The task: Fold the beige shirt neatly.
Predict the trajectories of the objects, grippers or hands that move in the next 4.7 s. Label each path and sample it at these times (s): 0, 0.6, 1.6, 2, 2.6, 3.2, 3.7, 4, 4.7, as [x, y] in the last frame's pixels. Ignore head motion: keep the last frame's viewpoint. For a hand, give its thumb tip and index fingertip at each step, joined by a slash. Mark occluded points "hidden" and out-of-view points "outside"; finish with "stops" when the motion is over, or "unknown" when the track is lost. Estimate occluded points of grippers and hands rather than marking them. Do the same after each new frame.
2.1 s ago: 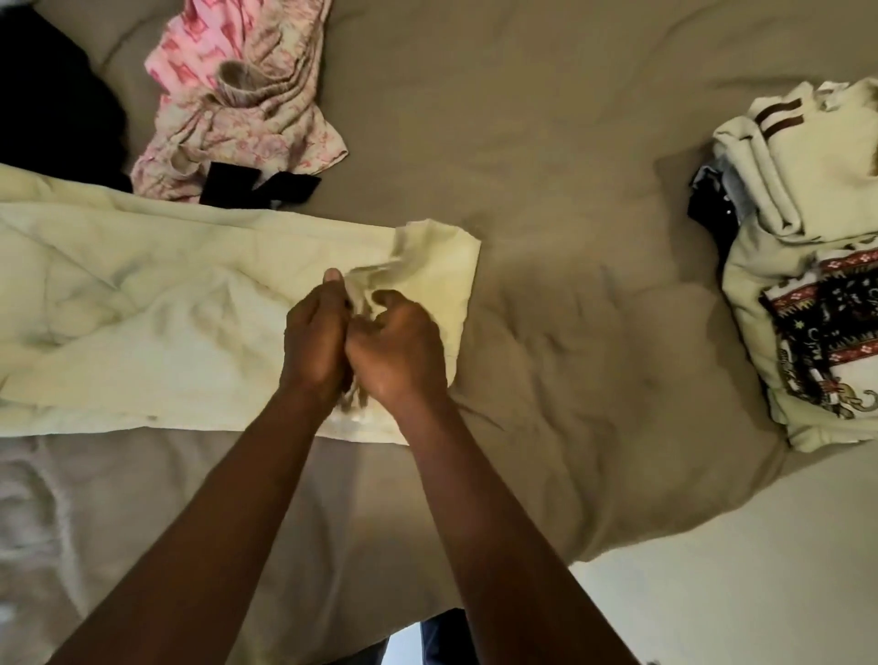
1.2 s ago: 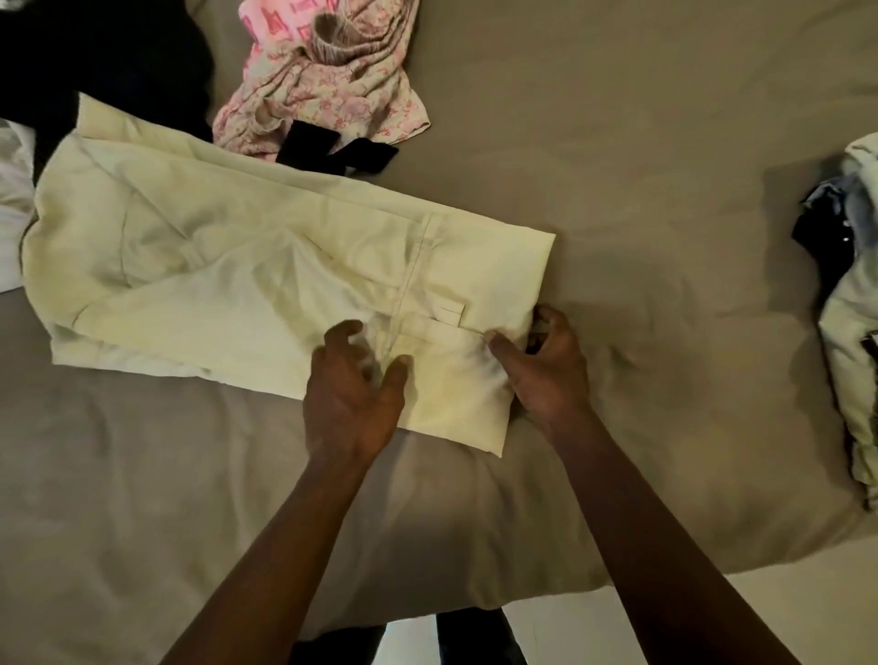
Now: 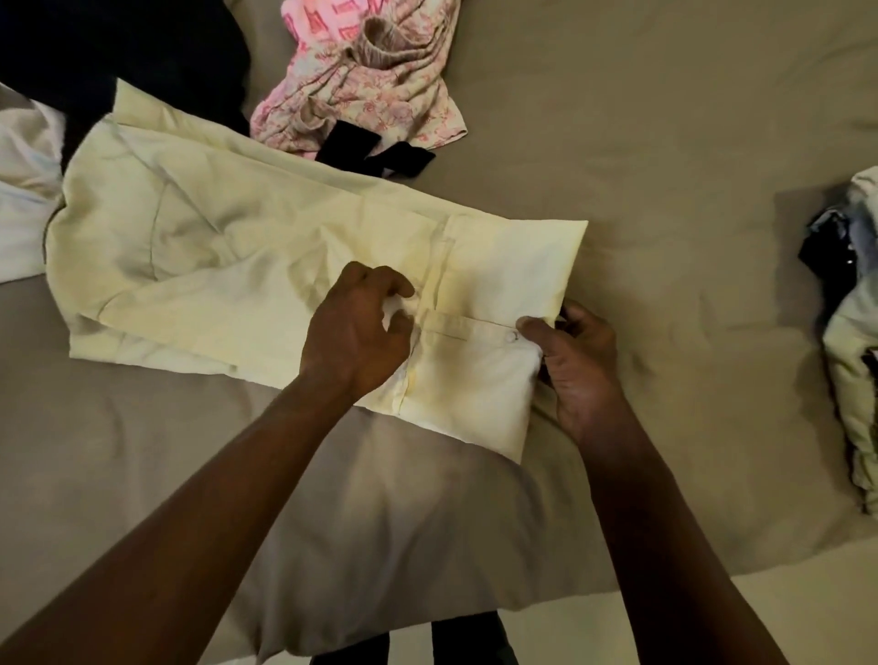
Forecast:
beige collared shirt: [302, 274] [231, 242] [104, 215] [84, 214] [64, 204] [548, 348] [561, 359] [585, 351] [545, 338]
left hand: [403, 313]/[409, 294] [303, 281]/[314, 254] [82, 223]/[86, 191] [53, 226]/[14, 180] [89, 203]/[64, 210] [478, 332]/[461, 322] [523, 229]/[506, 217] [531, 258]/[519, 240] [518, 364]/[491, 366]
right hand: [519, 329]/[524, 309] [382, 276]/[431, 257] [234, 234]/[264, 220] [167, 250]/[200, 224] [204, 266]/[197, 239] [627, 353]/[642, 333] [647, 361]/[640, 347] [640, 351]/[655, 329] [582, 320]/[584, 343]

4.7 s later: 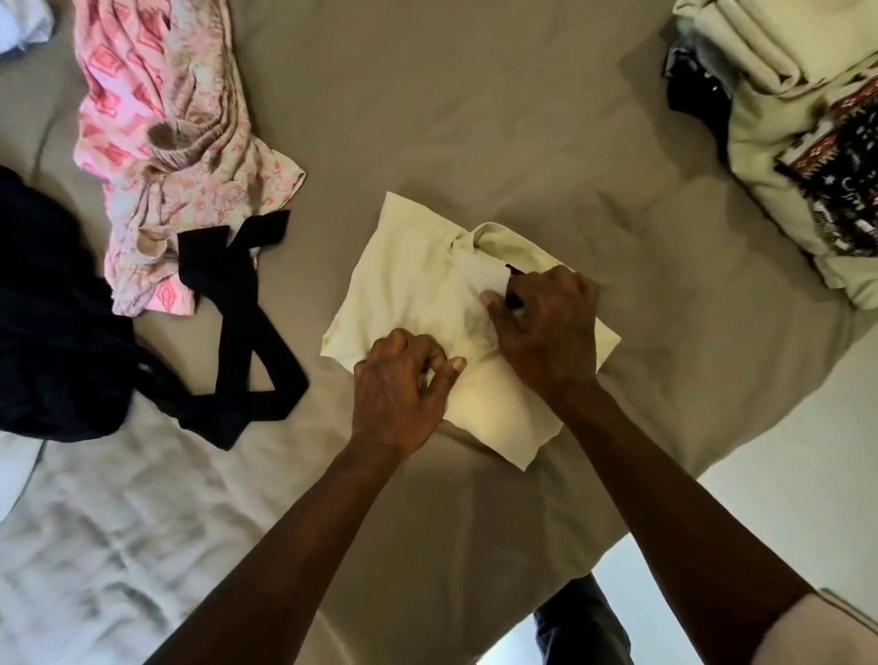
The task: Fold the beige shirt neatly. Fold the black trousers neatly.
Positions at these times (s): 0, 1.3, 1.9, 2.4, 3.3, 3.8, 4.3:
beige collared shirt: [460, 329] [482, 331] [496, 335] [478, 333] [625, 169] [593, 193] hidden
black trousers with tie belt: [55, 329] [55, 329] [55, 329] [55, 329] [55, 329] [55, 329] [9, 306]
left hand: [460, 358]/[439, 372] [439, 312]/[454, 299] [468, 258]/[455, 267] [418, 298]/[387, 287] [539, 230]/[522, 226] [211, 443]/[138, 454] [130, 479]/[60, 497]
right hand: [494, 287]/[510, 304] [501, 330]/[514, 314] [545, 359]/[580, 321] [525, 355]/[547, 330] [699, 127]/[741, 28] [380, 322]/[343, 298] [128, 408]/[49, 401]

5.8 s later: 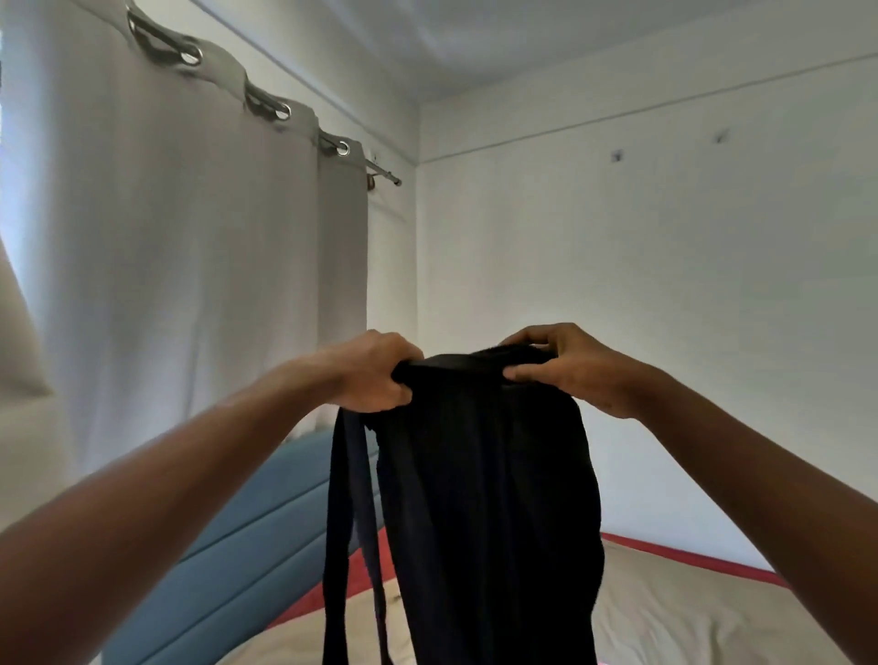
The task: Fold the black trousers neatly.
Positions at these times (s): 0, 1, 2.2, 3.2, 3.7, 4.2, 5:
black trousers with tie belt: [487, 521] [456, 613] outside [453, 644] [457, 549] [479, 572] outside
left hand: [400, 388]/[409, 391] [375, 466]/[324, 464] [385, 653]/[381, 633] [384, 516]/[390, 503] [420, 421]/[396, 415] [455, 412]/[456, 414] [511, 640]/[517, 636]
right hand: [508, 372]/[500, 360] [581, 430]/[571, 443] [521, 536]/[533, 528] [601, 500]/[597, 506] [581, 429]/[612, 451] [611, 459]/[627, 458] [523, 651]/[521, 638]

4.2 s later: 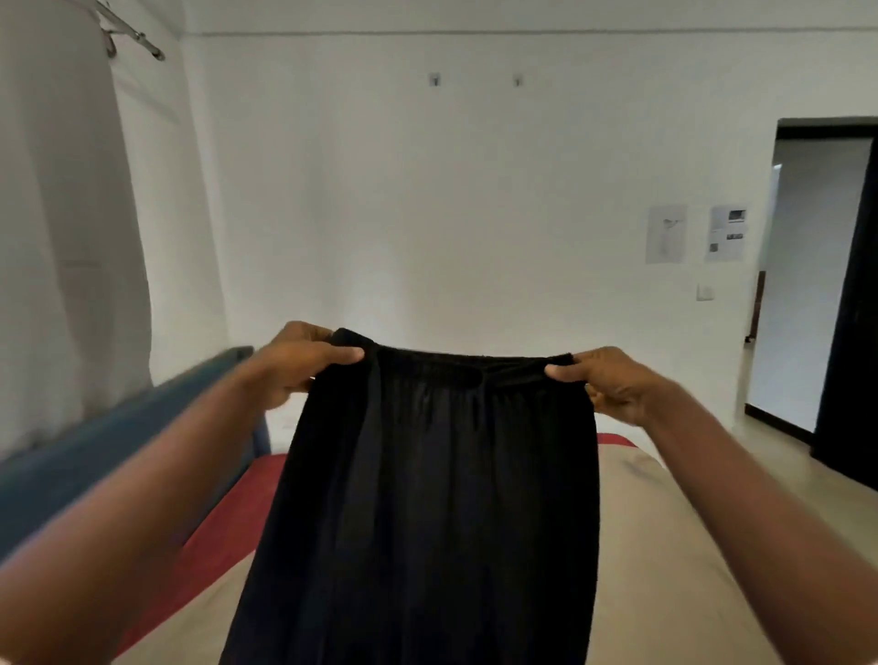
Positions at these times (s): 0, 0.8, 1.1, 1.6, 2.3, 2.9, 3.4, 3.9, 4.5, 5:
black trousers with tie belt: [432, 528] outside outside outside outside outside outside outside [356, 654] [296, 536]
left hand: [363, 360]/[359, 362] [478, 580]/[479, 572] [481, 629]/[478, 598] outside/[500, 652] outside/[484, 640] [491, 575]/[473, 522] [455, 623]/[441, 591] outside [277, 568]/[288, 549] [124, 505]/[128, 498]
right hand: [540, 378]/[540, 375] [483, 582]/[475, 571] [484, 623]/[474, 602] [548, 621]/[531, 609] [560, 577]/[542, 570] [483, 535]/[464, 507] [455, 523]/[471, 580] [482, 473]/[499, 530] [422, 509]/[459, 489] [428, 416]/[429, 391]

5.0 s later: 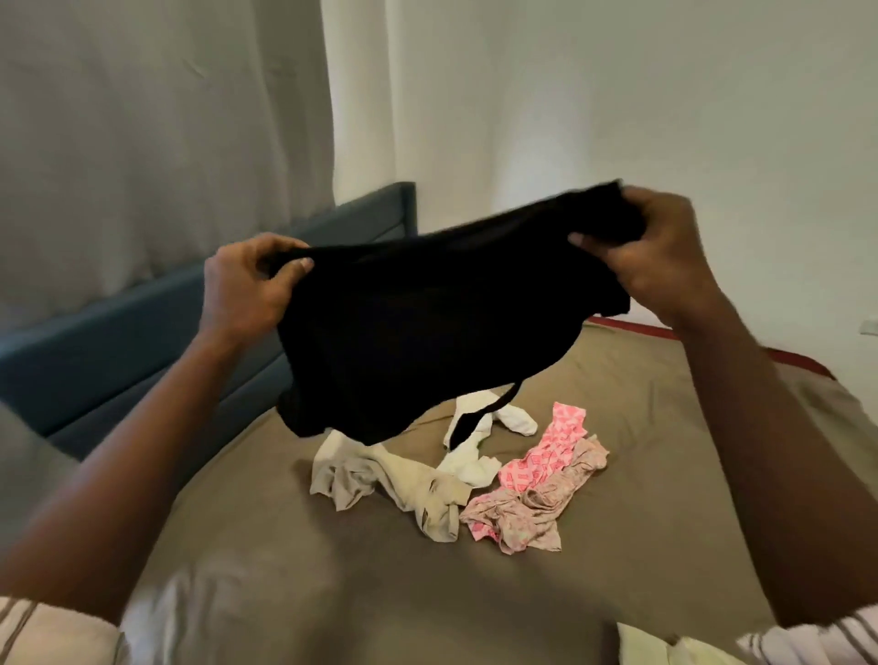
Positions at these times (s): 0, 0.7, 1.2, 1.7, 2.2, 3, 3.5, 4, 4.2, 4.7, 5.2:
black trousers with tie belt: [425, 322] [314, 403] [311, 339] [384, 528] [409, 566] [388, 558] [359, 533] [333, 514] [343, 524] [342, 523] [350, 518]
left hand: [306, 259]/[308, 253] [248, 341]/[252, 347] [236, 316]/[235, 323] [347, 631]/[348, 620] outside [310, 549]/[311, 546] [304, 474]/[299, 487] [263, 503]/[265, 505] [258, 505]/[262, 503] [273, 503]/[273, 493] [253, 518]/[254, 515]
right hand: [570, 239]/[579, 213] [418, 302]/[421, 284] [408, 371]/[403, 352] outside outside [407, 571]/[395, 568] [341, 468]/[355, 457] [309, 453]/[317, 443] [321, 459]/[332, 461] [307, 460]/[302, 454] [321, 458]/[324, 456]

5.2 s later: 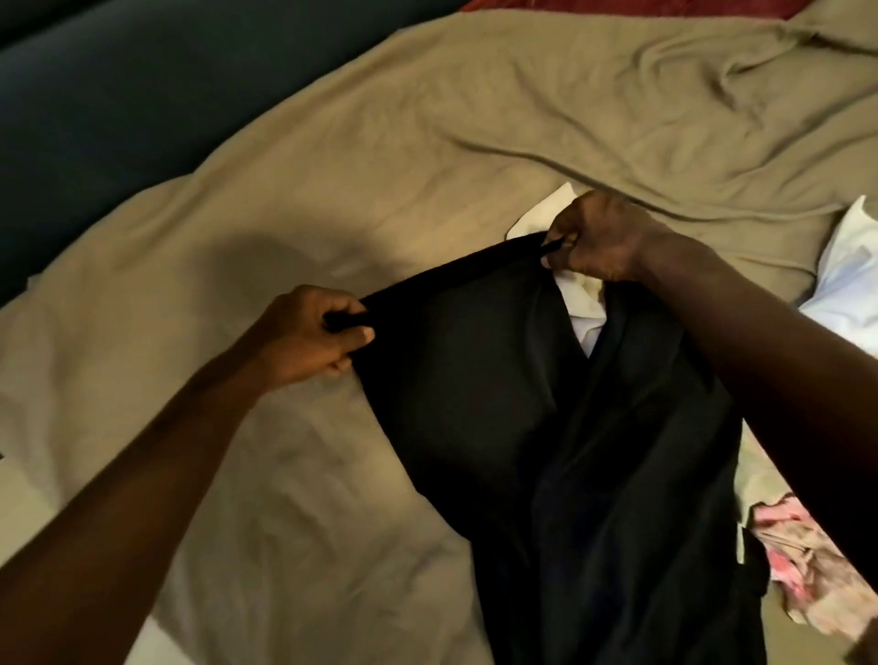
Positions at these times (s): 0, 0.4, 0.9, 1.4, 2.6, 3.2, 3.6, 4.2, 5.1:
black trousers with tie belt: [604, 500] [537, 505] [520, 502] [465, 475] [513, 534] [555, 527] [563, 523] [490, 535] [426, 417]
left hand: [366, 334]/[368, 329] [288, 295]/[270, 308] [285, 340]/[269, 335] [231, 267]/[233, 262] [451, 357]/[456, 354] [663, 300]/[665, 281] [528, 273]/[562, 266] [193, 233]/[221, 205] [212, 277]/[213, 249]
right hand: [546, 260]/[547, 251] [460, 199]/[474, 206] [427, 286]/[454, 279] [408, 197]/[429, 180] [608, 416]/[601, 416] [688, 349]/[698, 320] [586, 315]/[610, 242] [469, 242]/[467, 255] [406, 202]/[433, 177]

